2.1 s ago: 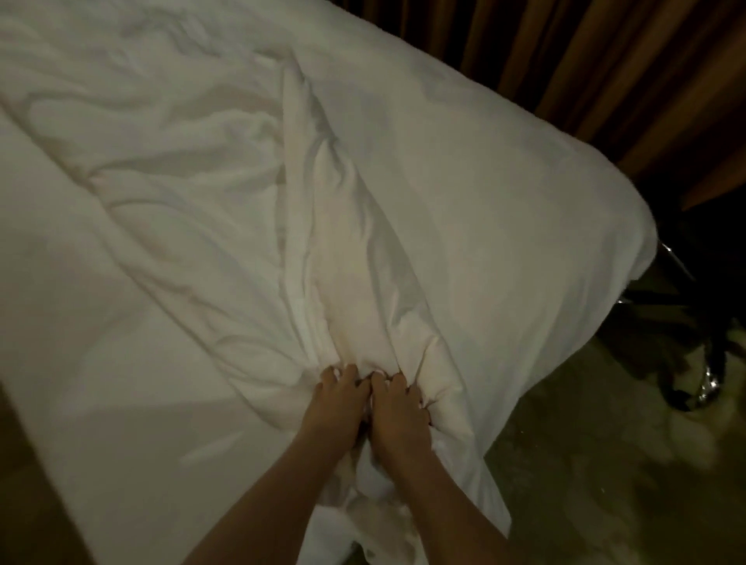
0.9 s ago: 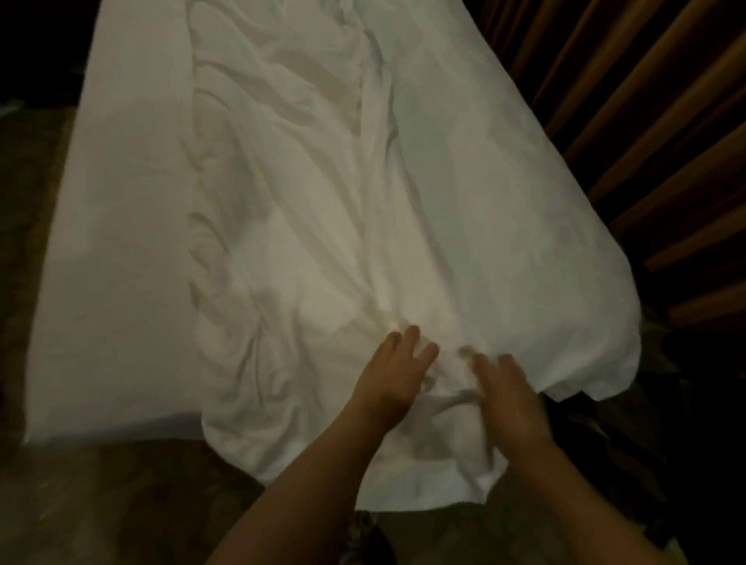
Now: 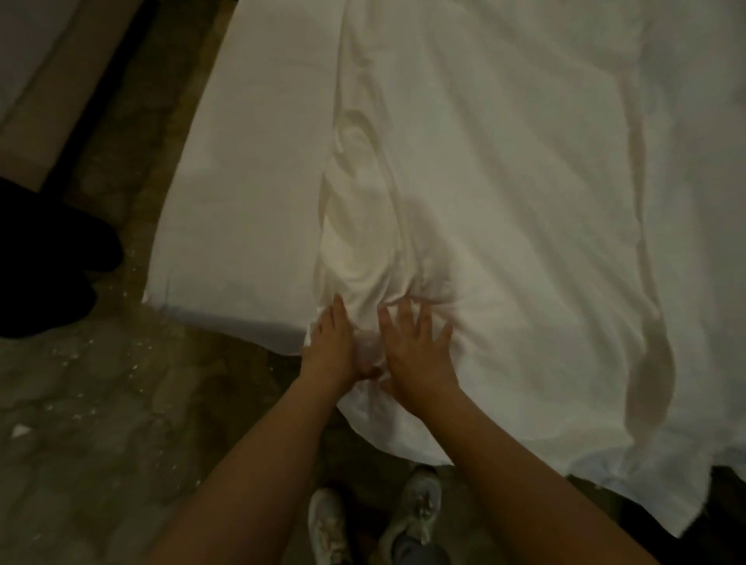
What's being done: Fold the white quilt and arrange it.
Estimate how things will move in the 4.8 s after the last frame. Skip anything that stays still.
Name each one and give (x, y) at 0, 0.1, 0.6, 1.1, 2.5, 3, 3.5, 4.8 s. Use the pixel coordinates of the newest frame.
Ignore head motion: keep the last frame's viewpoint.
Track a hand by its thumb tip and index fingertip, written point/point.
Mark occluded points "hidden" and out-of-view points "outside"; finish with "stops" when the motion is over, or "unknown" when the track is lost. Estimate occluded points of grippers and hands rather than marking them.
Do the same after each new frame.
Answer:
white quilt: (548, 198) (534, 203) (488, 230) (511, 228) (472, 256) (594, 194) (634, 222) (697, 225)
left hand: (388, 368)/(334, 293) (377, 385)/(337, 308) (325, 351)/(337, 326) (362, 372)/(360, 337) (128, 401)/(140, 378) (327, 403)/(322, 381) (532, 368)/(575, 334) (609, 369)/(637, 319)
right hand: (371, 375)/(383, 299) (354, 380)/(364, 303) (376, 403)/(370, 368) (357, 397)/(358, 381) (151, 374)/(153, 344) (393, 464)/(384, 414) (547, 444)/(584, 418) (648, 456)/(618, 458)

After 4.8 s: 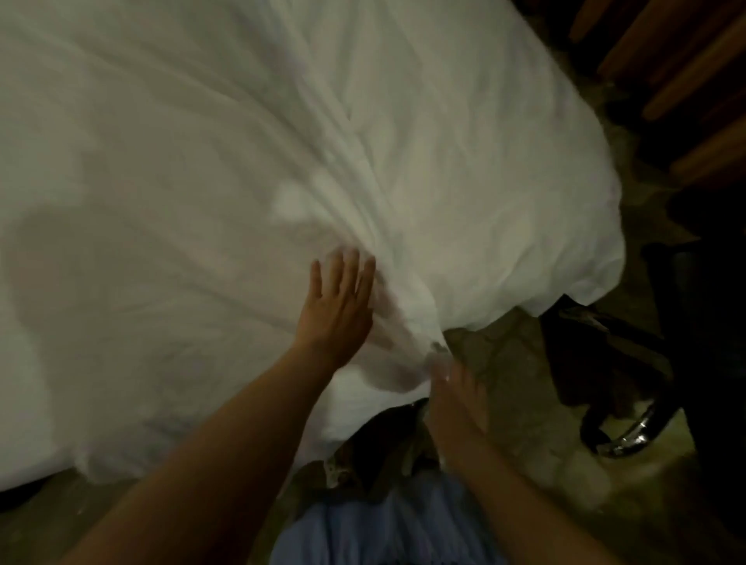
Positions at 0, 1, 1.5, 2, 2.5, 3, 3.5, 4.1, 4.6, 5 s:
white quilt: (321, 163) (237, 19) (237, 19) (458, 81) (475, 82) (458, 5) (357, 10) (411, 38) stops
left hand: (364, 311)/(362, 256) (353, 235)/(364, 198) (601, 146)/(610, 129) (605, 153)/(618, 142) (612, 163)/(619, 165) (630, 87)/(616, 104) (465, 178)/(445, 183) (559, 162)/(561, 161) unknown
right hand: (435, 359)/(430, 367) (438, 260)/(447, 229) (594, 186)/(627, 175) (612, 185)/(609, 186) (656, 146)/(639, 146) (617, 100)/(621, 87) (456, 185)/(449, 186) (497, 189)/(496, 188) unknown

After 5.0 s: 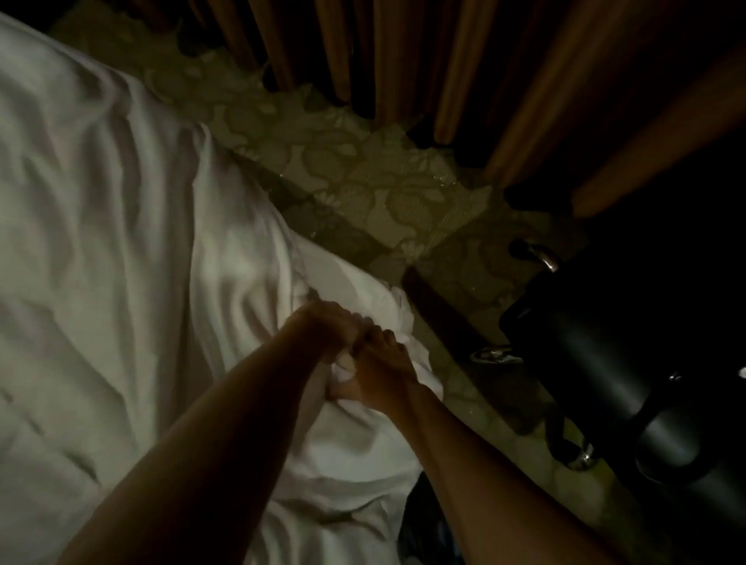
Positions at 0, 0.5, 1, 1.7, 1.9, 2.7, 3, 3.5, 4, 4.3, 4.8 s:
white quilt: (128, 303) outside outside hidden outside outside outside outside outside outside outside
right hand: (328, 375)/(351, 326) outside/(198, 469) outside unknown

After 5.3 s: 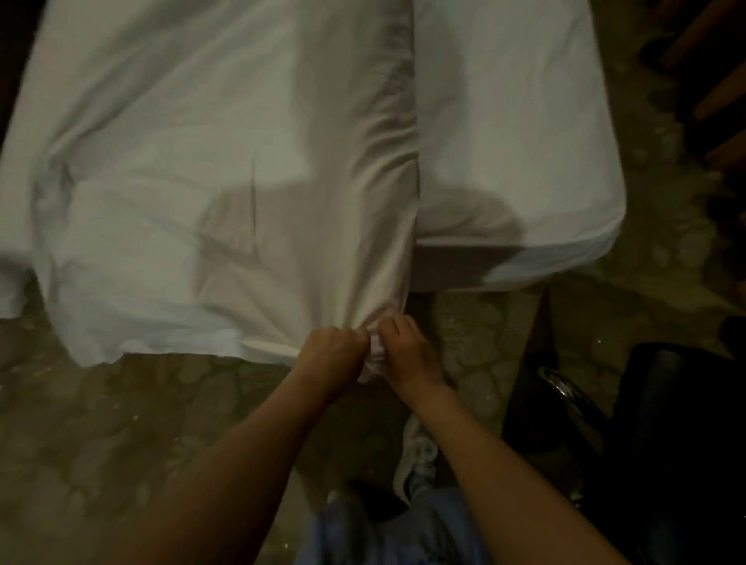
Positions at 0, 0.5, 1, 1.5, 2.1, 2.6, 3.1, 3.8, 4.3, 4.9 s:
white quilt: (251, 140) (244, 41) (244, 41) (244, 41) outside outside outside outside outside outside
left hand: (359, 356)/(355, 340) (296, 475)/(287, 460) (215, 330)/(223, 318) (32, 241)/(52, 232) (47, 87)/(76, 80) (33, 29)/(68, 30) (104, 23)/(128, 39) outside outside outside
right hand: (377, 363)/(376, 332) (376, 489)/(395, 452) (284, 326)/(273, 322) (118, 279)/(84, 274) (102, 71)/(153, 111) (34, 84)/(52, 79) (39, 71)/(52, 71) (47, 27)/(52, 32) outside (57, 98)/(69, 100)

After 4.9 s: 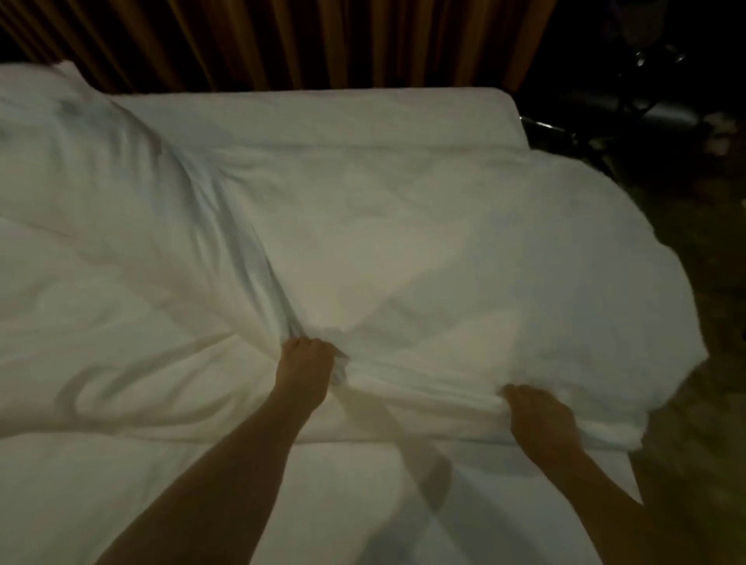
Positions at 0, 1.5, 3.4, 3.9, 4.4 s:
white quilt: (303, 280) (433, 263) (288, 271) (246, 274) (202, 268)
left hand: (313, 408)/(321, 380) (549, 369)/(565, 335) (227, 332)/(242, 327) (198, 343)/(216, 329) (176, 339)/(181, 322)
right hand: (522, 420)/(513, 416) (579, 354)/(598, 331) (266, 385)/(281, 354) (244, 397)/(242, 376) (265, 325)/(268, 320)

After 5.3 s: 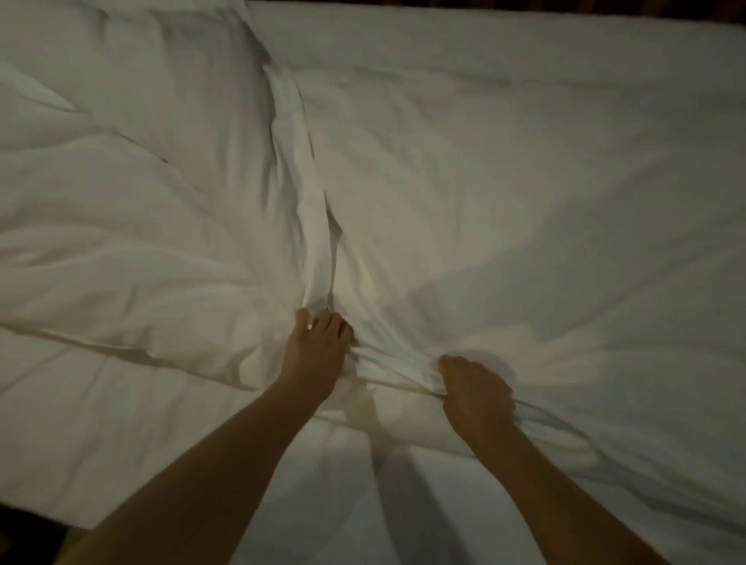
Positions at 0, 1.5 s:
white quilt: (344, 233) (144, 173)
left hand: (319, 370)/(327, 353) (117, 229)/(121, 255)
right hand: (447, 376)/(438, 353) (235, 255)/(236, 278)

